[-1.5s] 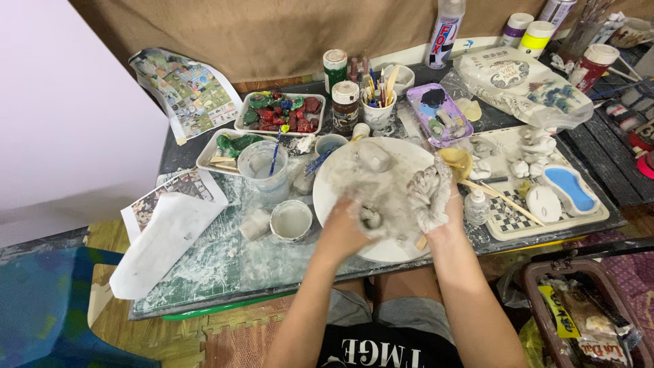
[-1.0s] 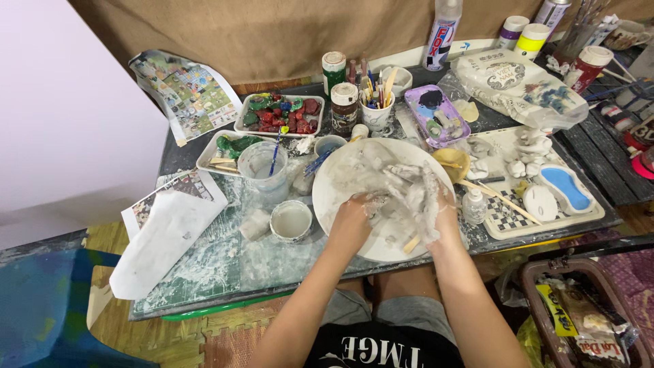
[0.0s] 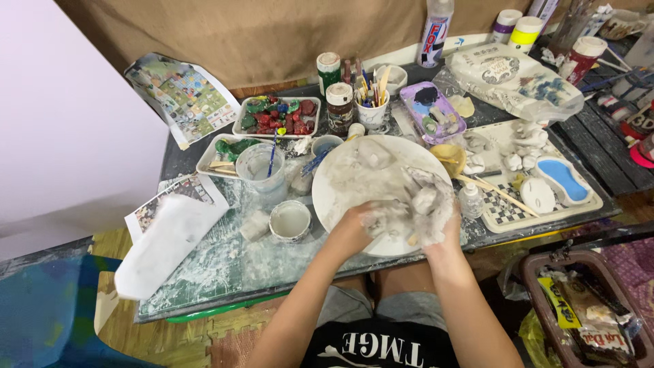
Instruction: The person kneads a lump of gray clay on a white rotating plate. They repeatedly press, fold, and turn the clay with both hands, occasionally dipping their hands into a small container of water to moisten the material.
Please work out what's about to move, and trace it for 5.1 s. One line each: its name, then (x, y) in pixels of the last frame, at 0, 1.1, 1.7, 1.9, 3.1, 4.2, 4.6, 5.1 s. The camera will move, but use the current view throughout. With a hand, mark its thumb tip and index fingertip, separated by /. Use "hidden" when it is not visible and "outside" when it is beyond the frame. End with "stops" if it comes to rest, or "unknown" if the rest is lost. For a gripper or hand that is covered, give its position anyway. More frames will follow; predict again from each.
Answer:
gray clay lump: (386, 217) (392, 195) (379, 194) (374, 189) (381, 188) (382, 191) (371, 192) (370, 192)
left hand: (385, 226)/(398, 210) (394, 199)/(386, 163) (376, 188)/(368, 172) (369, 186)/(361, 173) (387, 187)/(382, 171) (370, 189)/(361, 167) (361, 189)/(370, 181) (383, 193)/(362, 175)
right hand: (440, 186)/(430, 176) (406, 183)/(395, 175) (386, 196)/(388, 175) (371, 209)/(381, 177) (388, 182)/(378, 174) (400, 174)/(384, 177) (373, 197)/(372, 176) (392, 182)/(386, 170)

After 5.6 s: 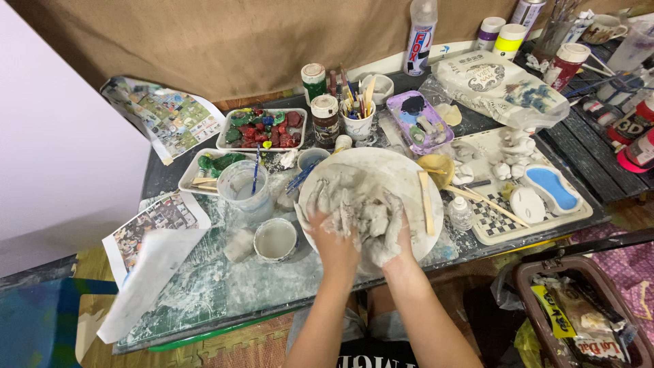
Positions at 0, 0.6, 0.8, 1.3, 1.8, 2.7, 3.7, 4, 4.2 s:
gray clay lump: (373, 217) (370, 213) (360, 214) (350, 220) (364, 217) (360, 215) (367, 208) (367, 208) (377, 203)
left hand: (350, 214)/(345, 193) (361, 226)/(359, 203) (354, 216)/(345, 199) (326, 212)/(338, 201) (368, 225)/(360, 195) (343, 213)/(344, 198) (364, 215)/(352, 189) (366, 204)/(362, 176) (359, 211)/(354, 186)
right hand: (387, 194)/(373, 190) (390, 200)/(377, 193) (367, 210)/(355, 199) (366, 210)/(360, 190) (374, 208)/(362, 198) (367, 209)/(365, 201) (379, 191)/(357, 189) (385, 191)/(368, 185) (396, 180)/(380, 180)

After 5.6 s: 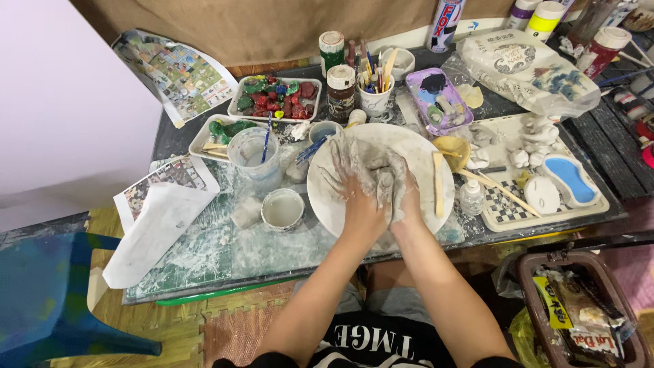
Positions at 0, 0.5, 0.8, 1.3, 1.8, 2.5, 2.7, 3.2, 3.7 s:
left hand: (390, 178)/(354, 144) (378, 202)/(374, 182) (376, 181)/(369, 163) (377, 191)/(371, 168) (380, 201)/(365, 168) (376, 198)/(370, 171) (381, 195)/(373, 170) (377, 189)/(379, 162) (370, 176)/(345, 152)
right hand: (398, 158)/(380, 159) (408, 156)/(400, 151) (382, 178)/(387, 151) (410, 167)/(400, 147) (396, 160)/(375, 160) (410, 169)/(413, 152) (398, 185)/(391, 155) (395, 172)/(392, 155) (400, 154)/(382, 147)

